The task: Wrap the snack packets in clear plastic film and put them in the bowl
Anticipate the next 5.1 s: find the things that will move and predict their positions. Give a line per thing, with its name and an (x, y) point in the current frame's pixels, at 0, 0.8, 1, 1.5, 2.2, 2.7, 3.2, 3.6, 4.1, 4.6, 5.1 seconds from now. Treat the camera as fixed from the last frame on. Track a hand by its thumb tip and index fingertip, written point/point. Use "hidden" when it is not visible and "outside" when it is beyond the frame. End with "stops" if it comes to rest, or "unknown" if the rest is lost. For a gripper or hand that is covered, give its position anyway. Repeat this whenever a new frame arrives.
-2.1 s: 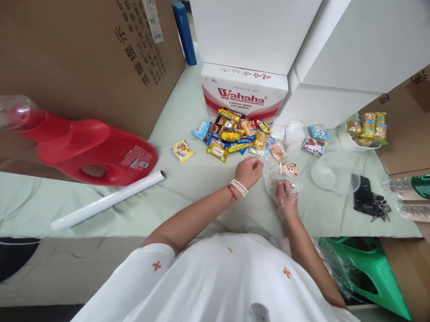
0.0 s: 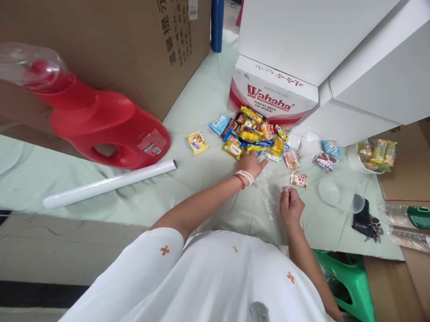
clear plastic film sheet: (269, 190) (271, 188) (275, 190) (264, 190) (261, 194) (265, 200) (261, 206) (261, 206) (261, 206) (261, 206) (259, 195)
yellow cake packet: (277, 146) (277, 146) (277, 146) (277, 146) (277, 146) (277, 146) (277, 146) (288, 148) (258, 195) (252, 194) (259, 195)
left hand: (264, 159)/(259, 159) (238, 169)/(236, 175) (246, 185)/(245, 190) (233, 186)/(222, 192) (227, 185)/(219, 193) (239, 194)/(243, 185) (238, 202)/(241, 181) (239, 202)/(239, 178) (236, 198)/(238, 176) (227, 204)/(232, 188) (221, 207)/(224, 209)
right hand: (286, 190)/(282, 191) (296, 186)/(293, 190) (297, 186)/(293, 190) (291, 184)/(288, 190) (290, 193)/(280, 190) (282, 197)/(275, 195) (299, 188)/(298, 188) (290, 153)/(292, 146) (269, 195)/(271, 183) (255, 197)/(253, 186) (278, 221)/(271, 221)

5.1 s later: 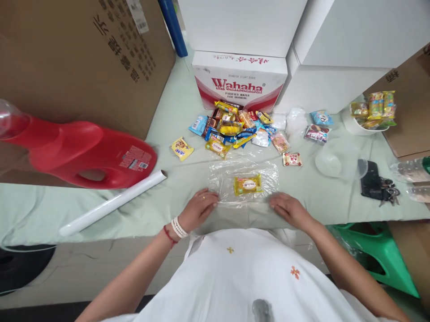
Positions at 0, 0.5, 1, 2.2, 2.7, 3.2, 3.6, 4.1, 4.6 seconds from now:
clear plastic film sheet: (245, 184) (241, 175) (235, 182) (254, 181) (246, 172) (367, 150) (328, 164) stops
yellow cake packet: (248, 185) (248, 185) (244, 183) (246, 177) (246, 170) (367, 150) (328, 164) stops
brown and white snack packet: (317, 133) (317, 133) (317, 133) (317, 133) (317, 133) (317, 133) (317, 133) (315, 134) (344, 158)
left hand: (214, 204)/(219, 206) (215, 180)/(220, 173) (240, 194)/(248, 190) (245, 184)/(250, 179) (249, 182)/(244, 177) (229, 195)/(230, 185) (206, 203)/(206, 196) stops
right hand: (273, 205)/(268, 207) (257, 160)/(254, 152) (254, 186)/(242, 185) (266, 178)/(266, 169) (251, 180)/(249, 172) (359, 158)/(353, 149) (341, 154)/(339, 154) (308, 135)/(312, 134) (343, 153)/(349, 155)

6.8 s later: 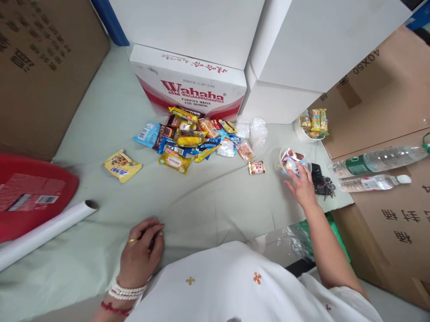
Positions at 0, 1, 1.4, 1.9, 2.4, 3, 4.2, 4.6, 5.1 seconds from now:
brown and white snack packet: (290, 157) (285, 131) stops
light blue snack packet: (296, 166) (291, 139) stops
clear plastic bowl: (292, 165) (287, 138) stops
clear plastic film sheet: hidden (261, 144) (245, 194) (226, 204) (218, 201) (208, 196) (199, 201) (199, 197) (198, 202)
left hand: (161, 233)/(164, 227) (152, 246)/(158, 240) (210, 209)/(209, 205) (223, 204)/(224, 206) (206, 203)/(209, 202) (209, 193)/(204, 197) (180, 196)/(181, 198) (183, 196)/(178, 201) (179, 212)/(175, 205)
right hand: (289, 179)/(287, 169) (263, 146)/(261, 145) (250, 193)/(242, 192) (231, 204)/(230, 203) (252, 196)/(248, 192) (211, 203)/(212, 204) (214, 201)/(214, 203) (249, 203)/(249, 201) (226, 193)/(226, 193)

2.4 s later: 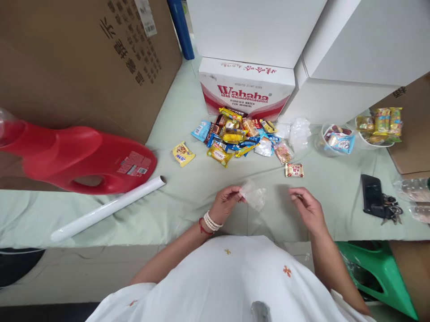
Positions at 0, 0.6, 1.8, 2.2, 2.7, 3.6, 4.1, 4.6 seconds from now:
clear plastic film sheet: (253, 195) (244, 189) (237, 191) (238, 188) (242, 190) (247, 179) (250, 179) (249, 185)
left hand: (243, 194)/(244, 194) (246, 186)/(240, 189) (222, 184)/(222, 187) (226, 184)/(221, 187) (225, 196)/(223, 190) (208, 165)/(209, 165) (226, 163)/(231, 177) (239, 185)/(236, 189)
right hand: (287, 198)/(283, 192) (247, 195)/(247, 197) (251, 194)/(250, 196) (283, 203)/(283, 202) (268, 187)/(267, 188) (278, 179)/(280, 178) (277, 159)/(281, 156) (267, 175)/(265, 173)

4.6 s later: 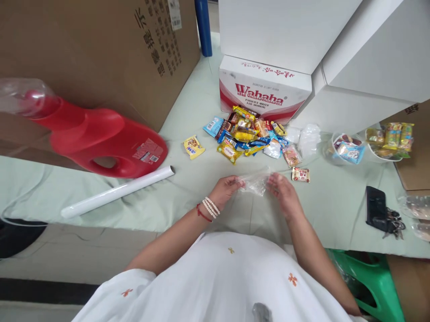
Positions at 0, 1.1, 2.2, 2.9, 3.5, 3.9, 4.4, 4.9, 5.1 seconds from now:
clear plastic film sheet: (256, 183) (249, 179) (272, 184) (265, 188) (262, 197) (254, 200) (260, 208) stops
left hand: (248, 182)/(244, 187) (226, 166)/(224, 175) (247, 187)/(253, 191) (242, 184)/(237, 183) (236, 171)/(227, 158) (218, 175)/(213, 171) (242, 210)/(249, 199) (240, 200)/(245, 185) (241, 200)/(245, 186)
right hand: (276, 175)/(273, 173) (276, 187)/(276, 190) (288, 200)/(290, 202) (282, 197)/(284, 199) (286, 200)/(288, 202) (284, 199)/(286, 202) (300, 217)/(299, 218) (260, 154)/(255, 148) unknown

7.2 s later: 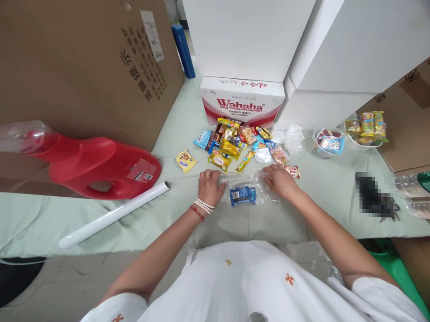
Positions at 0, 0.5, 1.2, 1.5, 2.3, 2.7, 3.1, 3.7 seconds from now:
clear plastic film sheet: (247, 190) (237, 190) (234, 197) (247, 192) (245, 192) (264, 184) (259, 188) (246, 200)
dark blue snack packet: (243, 195) (239, 195) (243, 194) (249, 195) (245, 199) (263, 188) (257, 195) (246, 201)
left hand: (224, 182)/(221, 174) (229, 186)/(229, 171) (234, 198)/(233, 201) (245, 195)/(249, 193) (244, 192)/(241, 188) (246, 193)/(247, 182) (256, 200)/(254, 186) (240, 196)/(235, 199)
right hand: (262, 177)/(261, 174) (243, 195)/(236, 195) (251, 204)/(239, 206) (257, 200)/(250, 193) (246, 210)/(243, 189) (267, 189)/(264, 185) (262, 203)/(263, 189) (255, 201)/(251, 193)

